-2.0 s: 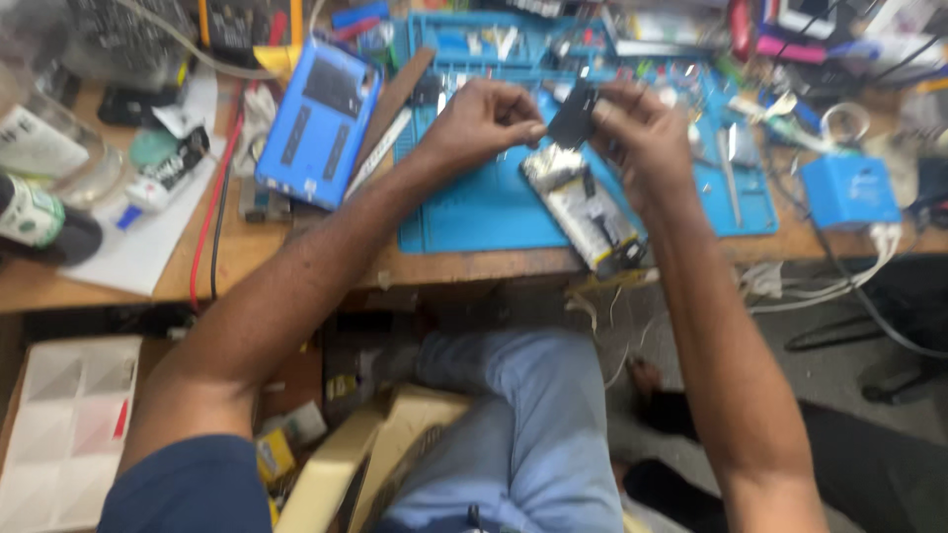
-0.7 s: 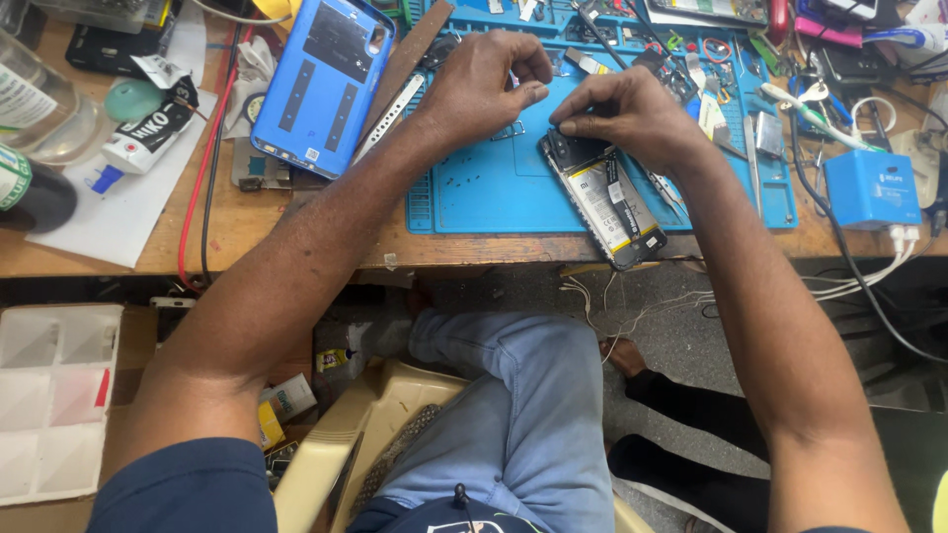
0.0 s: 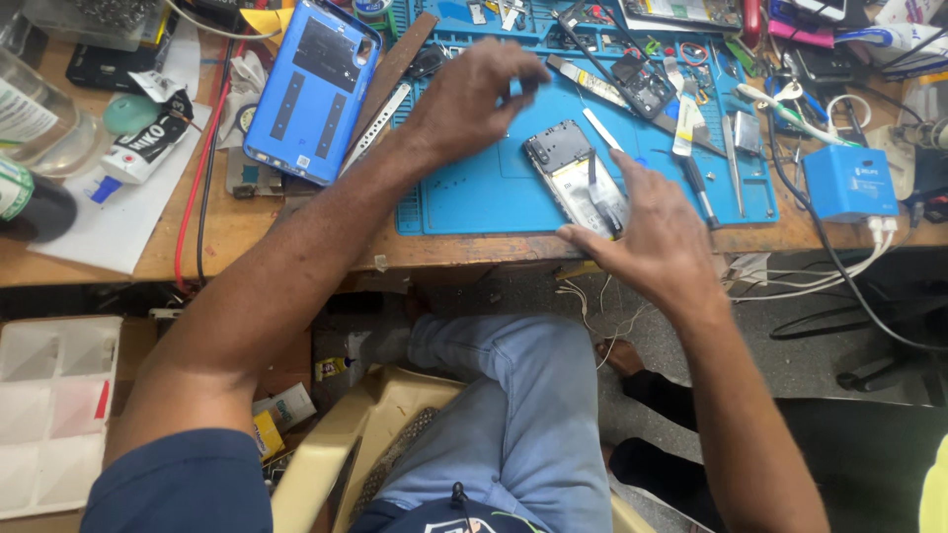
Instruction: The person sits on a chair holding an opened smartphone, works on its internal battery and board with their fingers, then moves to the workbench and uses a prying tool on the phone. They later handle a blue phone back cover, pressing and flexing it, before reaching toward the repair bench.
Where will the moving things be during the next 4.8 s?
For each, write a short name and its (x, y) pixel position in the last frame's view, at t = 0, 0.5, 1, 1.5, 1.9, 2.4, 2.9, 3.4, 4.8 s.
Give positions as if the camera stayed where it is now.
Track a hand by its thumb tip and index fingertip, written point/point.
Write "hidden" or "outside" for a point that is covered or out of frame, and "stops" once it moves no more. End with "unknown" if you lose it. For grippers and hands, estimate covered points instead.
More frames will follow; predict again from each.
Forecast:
opened smartphone with exposed battery: (582, 184) (601, 298) (557, 433) (554, 442) (559, 434) (565, 215) (595, 192) (595, 204) (598, 211)
black motherboard cover plate: (557, 145) (568, 250) (549, 387) (553, 401) (559, 387) (542, 146) (591, 134) (589, 147) (575, 146)
black and silver precision screwdriver: (695, 181) (695, 181) hidden hidden hidden (695, 164) (801, 121) (720, 127) (636, 133)
left hand: (531, 95)/(546, 83) (515, 309)/(503, 254) (540, 387)/(547, 375) (550, 392)/(553, 388) (556, 386)/(562, 369) (539, 167)/(542, 134) (585, 150)/(587, 125) (567, 152)/(585, 133) (592, 163)/(592, 133)
right hand: (569, 236)/(626, 147) (586, 347)/(648, 267) (607, 396)/(595, 380) (576, 394)/(572, 393) (587, 372)/(581, 368) (680, 182)/(690, 155) (838, 120)/(849, 115) (679, 137)/(808, 82) (597, 145)/(660, 91)

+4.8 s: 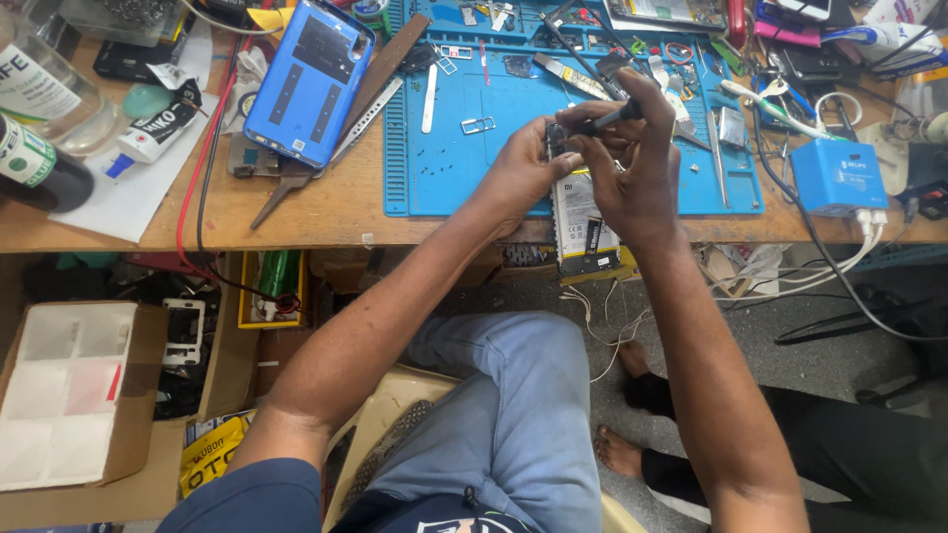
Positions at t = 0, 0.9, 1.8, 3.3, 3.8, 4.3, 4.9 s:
opened smartphone with exposed battery: (584, 203) (580, 203) (581, 202) (586, 193) (608, 168) (574, 216) (575, 206)
black motherboard cover plate: (563, 142) (560, 141) (560, 142) (580, 138) (604, 136) (587, 142) (567, 149)
black and silver precision screwdriver: (607, 120) (599, 123) (590, 121) (639, 90) (489, 99) (512, 91) (678, 163)
left hand: (579, 158)/(580, 130) (579, 159)/(580, 117) (580, 156)/(578, 114) (579, 148)/(579, 103) (586, 138)/(583, 109) (584, 138)/(586, 130) (583, 151)/(585, 135)
right hand: (576, 136)/(629, 80) (567, 136)/(603, 81) (572, 142)/(580, 88) (591, 107)/(624, 71) (481, 110)/(491, 45) (499, 95)/(530, 29) (663, 166)/(742, 140)

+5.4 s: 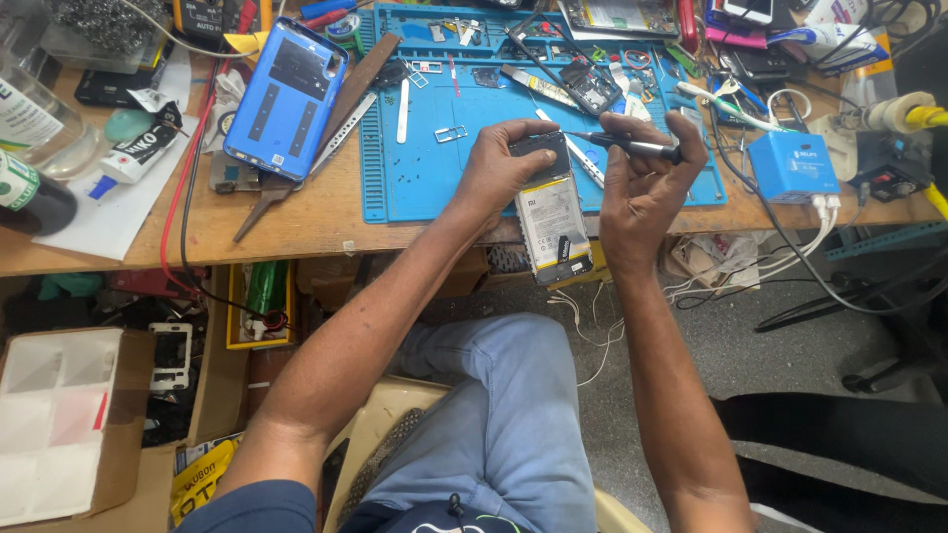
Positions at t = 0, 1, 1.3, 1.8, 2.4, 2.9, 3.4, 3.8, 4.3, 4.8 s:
opened smartphone with exposed battery: (551, 209) (552, 210) (552, 210) (554, 211) (552, 212) (546, 212) (545, 202) (453, 235) (355, 271) (410, 244)
black motherboard cover plate: (539, 155) (541, 157) (541, 158) (542, 158) (539, 158) (533, 158) (526, 153) (385, 233) (295, 302) (355, 261)
black and silver precision screwdriver: (625, 144) (618, 145) (607, 140) (601, 132) (594, 109) (596, 113) (581, 109) (650, 110) (479, 124) (496, 129)
left hand: (553, 158)/(560, 130) (554, 160)/(561, 133) (552, 159)/(562, 129) (553, 161)/(562, 132) (548, 159)/(554, 131) (541, 160)/(546, 134) (539, 153)/(542, 128) (379, 224)/(366, 193) (281, 296)/(265, 269) (353, 253)/(330, 223)
right hand: (612, 150)/(668, 121) (605, 149)/(655, 115) (589, 147)/(624, 104) (580, 136)/(612, 87) (570, 111)/(603, 52) (566, 106)/(610, 49) (570, 109)/(596, 64) (631, 123)/(721, 96) (466, 122)/(510, 70) (485, 127)/(533, 77)

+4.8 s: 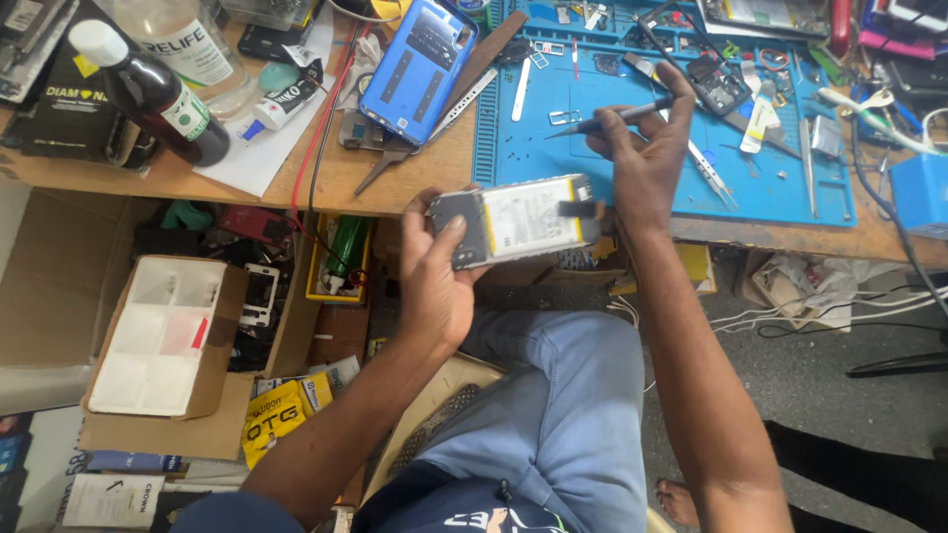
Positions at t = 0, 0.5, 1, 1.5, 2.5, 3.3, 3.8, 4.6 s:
opened smartphone with exposed battery: (512, 221) (502, 233) (627, 170) (618, 168) stops
black motherboard cover plate: (458, 230) (446, 240) (584, 157) stops
black and silver precision screwdriver: (615, 117) (614, 124) (745, 131) (687, 126) (690, 132) (690, 134) (665, 110) (659, 103)
left hand: (459, 221)/(440, 189) (449, 229)/(433, 196) (594, 146)/(586, 114) stops
right hand: (605, 114)/(666, 66) (608, 121)/(668, 76) (746, 131)/(836, 96) (684, 126)/(757, 83) (687, 132)/(760, 92) (686, 134)/(760, 95) (652, 120)/(686, 64) (640, 90)/(695, 23)

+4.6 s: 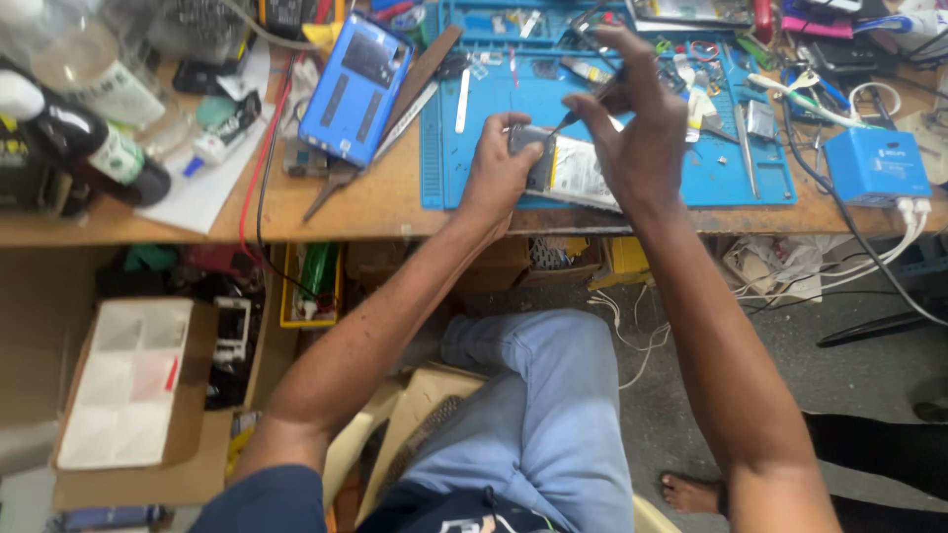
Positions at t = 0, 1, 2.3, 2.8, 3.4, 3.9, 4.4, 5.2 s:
opened smartphone with exposed battery: (567, 170) (573, 168) (434, 78) (550, 139) (552, 145) (550, 147) (551, 153) (547, 160)
black motherboard cover plate: (532, 157) (536, 155) (392, 122) (506, 157) (507, 160) (507, 158) (511, 160) (512, 164)
black and silver precision screwdriver: (590, 102) (583, 95) (586, 122) (592, 167) (579, 173) (573, 166) (576, 147) (573, 146)
left hand: (539, 147)/(530, 119) (543, 150)/(531, 121) (384, 104)/(386, 82) (517, 163)/(508, 119) (519, 165)/(513, 122) (523, 168)/(514, 123) (517, 177)/(516, 128) (519, 173)/(518, 135)
right hand: (572, 92)/(610, 24) (571, 103)/(595, 38) (589, 111)/(655, 75) (572, 169)/(620, 127) (559, 174)/(597, 132) (558, 170)/(587, 128) (548, 142)/(587, 84) (551, 146)/(584, 91)

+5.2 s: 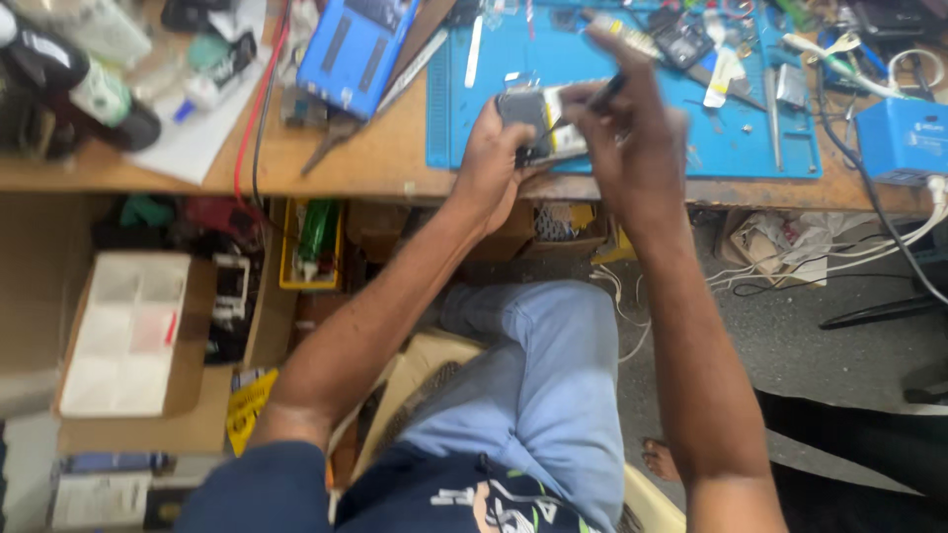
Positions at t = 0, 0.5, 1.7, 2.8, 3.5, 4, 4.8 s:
opened smartphone with exposed battery: (560, 121) (543, 73) (557, 107) (574, 122) (575, 123) (574, 127) (507, 133)
black motherboard cover plate: (523, 124) (496, 91) (508, 122) (524, 133) (518, 135) (521, 136) (487, 128)
black and silver precision screwdriver: (591, 102) (677, 102) (627, 132) (617, 134) (615, 141) (610, 141) (557, 101)
left hand: (529, 134)/(531, 93) (498, 81)/(495, 53) (515, 125)/(512, 81) (534, 131)/(535, 98) (534, 128)/(529, 96) (535, 134)/(534, 97) (503, 133)/(505, 90)
right hand: (567, 102)/(607, 39) (635, 89)/(734, 50) (610, 133)/(701, 94) (601, 135)/(673, 100) (598, 145)/(670, 110) (586, 142)/(639, 106) (516, 101)/(562, 24)

